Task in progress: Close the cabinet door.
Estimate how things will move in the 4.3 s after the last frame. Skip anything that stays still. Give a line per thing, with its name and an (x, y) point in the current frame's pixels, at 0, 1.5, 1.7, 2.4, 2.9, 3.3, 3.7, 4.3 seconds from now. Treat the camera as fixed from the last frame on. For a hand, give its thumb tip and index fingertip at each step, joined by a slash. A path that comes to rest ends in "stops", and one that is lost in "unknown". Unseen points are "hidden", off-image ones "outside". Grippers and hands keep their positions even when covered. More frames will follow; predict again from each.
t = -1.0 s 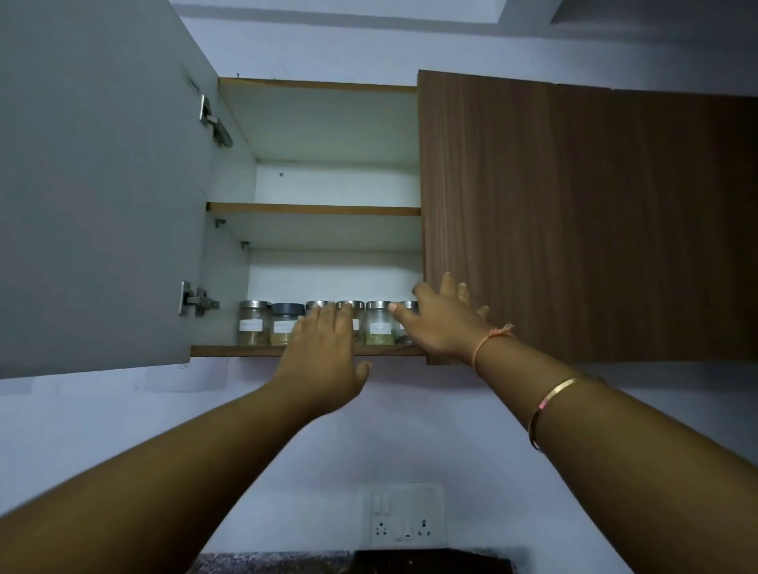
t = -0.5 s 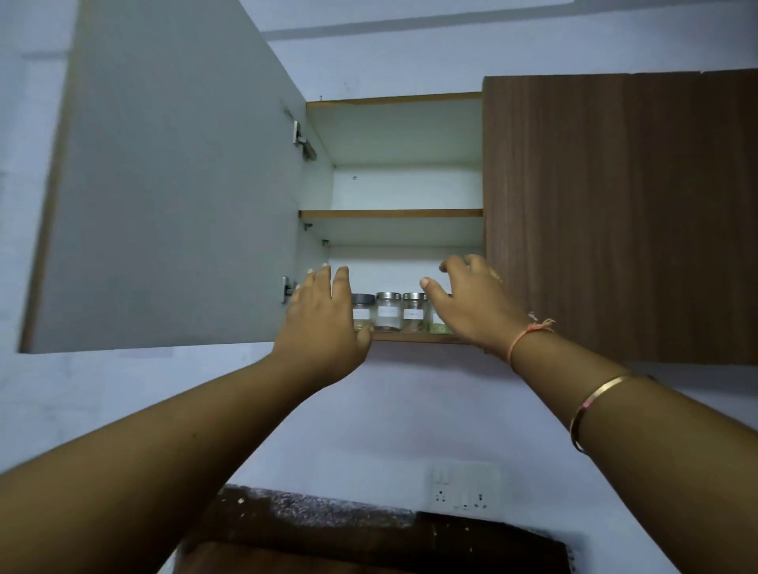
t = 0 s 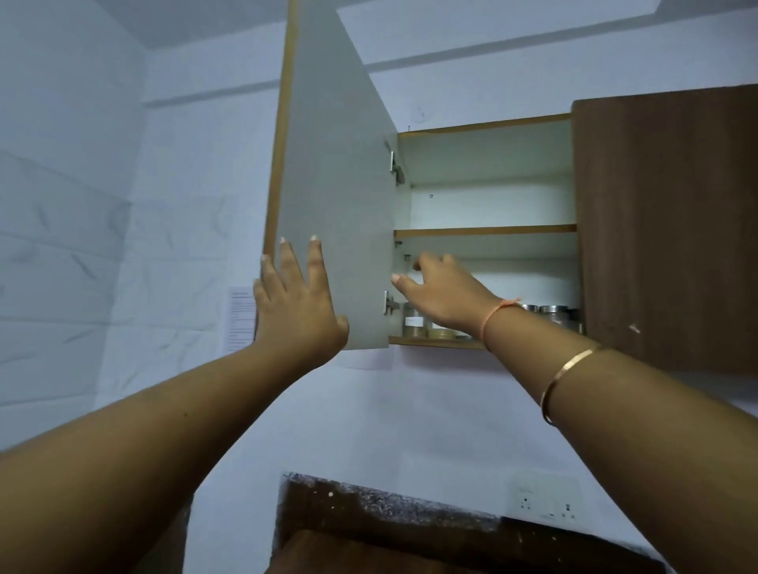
brown wooden cabinet door with white inner face: (335, 195) (458, 224) (473, 231) (469, 245) (462, 254) (457, 258) (458, 256) (462, 253)
left hand: (342, 310)/(308, 233) (558, 356)/(515, 293) (580, 365)/(552, 304) (563, 351)/(561, 319) (557, 355)/(552, 328) (543, 360)/(540, 339) (550, 350)/(548, 326) (568, 326)/(564, 303)
right hand: (394, 273)/(414, 266) (528, 286)/(527, 305) (568, 293)/(570, 314) (569, 341)/(571, 310) (557, 345)/(569, 314) (556, 348)/(567, 313) (561, 349)/(567, 310) (572, 336)/(572, 306)

